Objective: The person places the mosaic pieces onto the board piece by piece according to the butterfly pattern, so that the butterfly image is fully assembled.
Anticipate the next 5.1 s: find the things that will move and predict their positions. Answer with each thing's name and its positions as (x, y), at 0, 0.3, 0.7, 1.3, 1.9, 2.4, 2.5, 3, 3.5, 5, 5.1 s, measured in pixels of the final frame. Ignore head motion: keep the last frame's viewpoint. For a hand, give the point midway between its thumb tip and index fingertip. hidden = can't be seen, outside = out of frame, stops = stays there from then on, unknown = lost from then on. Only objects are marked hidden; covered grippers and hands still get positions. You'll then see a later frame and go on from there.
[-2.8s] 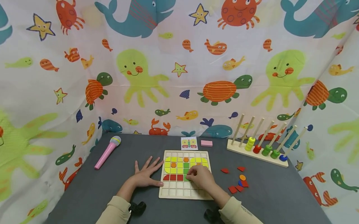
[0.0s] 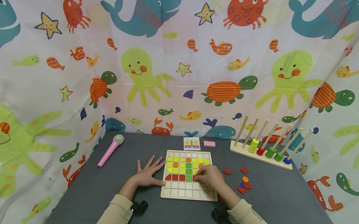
red square tile: (247, 185) (247, 185) (247, 185) (247, 184) (248, 183) (241, 177) (233, 175) (203, 177) stops
red quarter-circle tile: (227, 172) (227, 172) (227, 172) (227, 172) (227, 172) (227, 172) (227, 172) (227, 172) (227, 172) (216, 175) (213, 177)
right hand: (196, 177) (203, 174) (223, 174) (245, 183) (246, 182) (239, 177) (232, 175) (205, 175) (205, 174) (216, 171) (214, 173)

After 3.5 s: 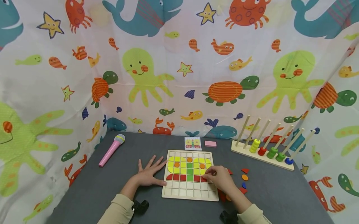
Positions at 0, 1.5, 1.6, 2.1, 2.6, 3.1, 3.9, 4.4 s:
red quarter-circle tile: (230, 172) (217, 175) (214, 177) (210, 180) stops
red quarter-circle tile: (220, 191) (220, 191) (220, 191) (220, 191) (220, 191) (221, 188) (214, 183) (211, 186)
right hand: (206, 174) (218, 172) (215, 173) (210, 176) (217, 177) (222, 186) (215, 180) (213, 184)

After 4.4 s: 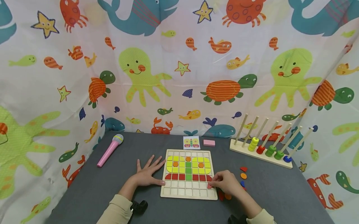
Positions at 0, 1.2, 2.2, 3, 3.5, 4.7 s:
orange round tile: (228, 196) (228, 195) (203, 185) stops
red quarter-circle tile: (222, 196) (222, 196) (222, 196) (221, 195) (217, 184) (196, 184)
right hand: (212, 183) (226, 194) (202, 182) (221, 194) (217, 184) (199, 178)

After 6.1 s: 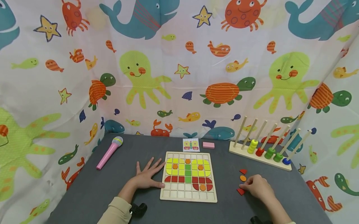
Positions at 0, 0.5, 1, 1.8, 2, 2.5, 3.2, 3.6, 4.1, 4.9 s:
blue semicircle tile: (242, 185) (226, 179) (192, 182) (188, 185) stops
red quarter-circle tile: (243, 171) (243, 171) (243, 171) (243, 171) (243, 171) (243, 171) (225, 167) (200, 175) (182, 185) (181, 186)
right hand: (243, 186) (227, 179) (194, 182) (203, 171) (218, 167) (242, 168) (224, 167) (200, 175) (184, 181) (197, 172)

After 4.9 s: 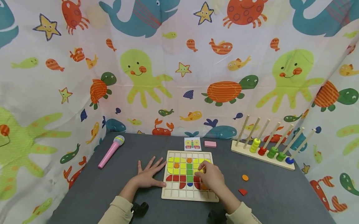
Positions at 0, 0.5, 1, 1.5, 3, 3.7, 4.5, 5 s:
orange round tile: (245, 177) (244, 177) (243, 176) (209, 171) (175, 185) stops
red quarter-circle tile: (242, 192) (242, 192) (242, 192) (242, 192) (242, 192) (240, 189) (238, 186) (204, 175)
right hand: (199, 171) (241, 170) (242, 176) (210, 170) (190, 174) (227, 181) (236, 186) (202, 176)

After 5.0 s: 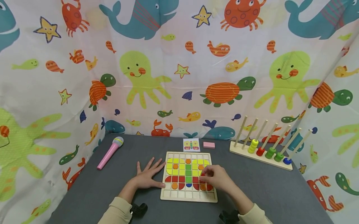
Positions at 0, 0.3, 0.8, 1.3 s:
red quarter-circle tile: (203, 175) (181, 178) (171, 180) hidden
right hand: (201, 176) (183, 179) (172, 178) unknown

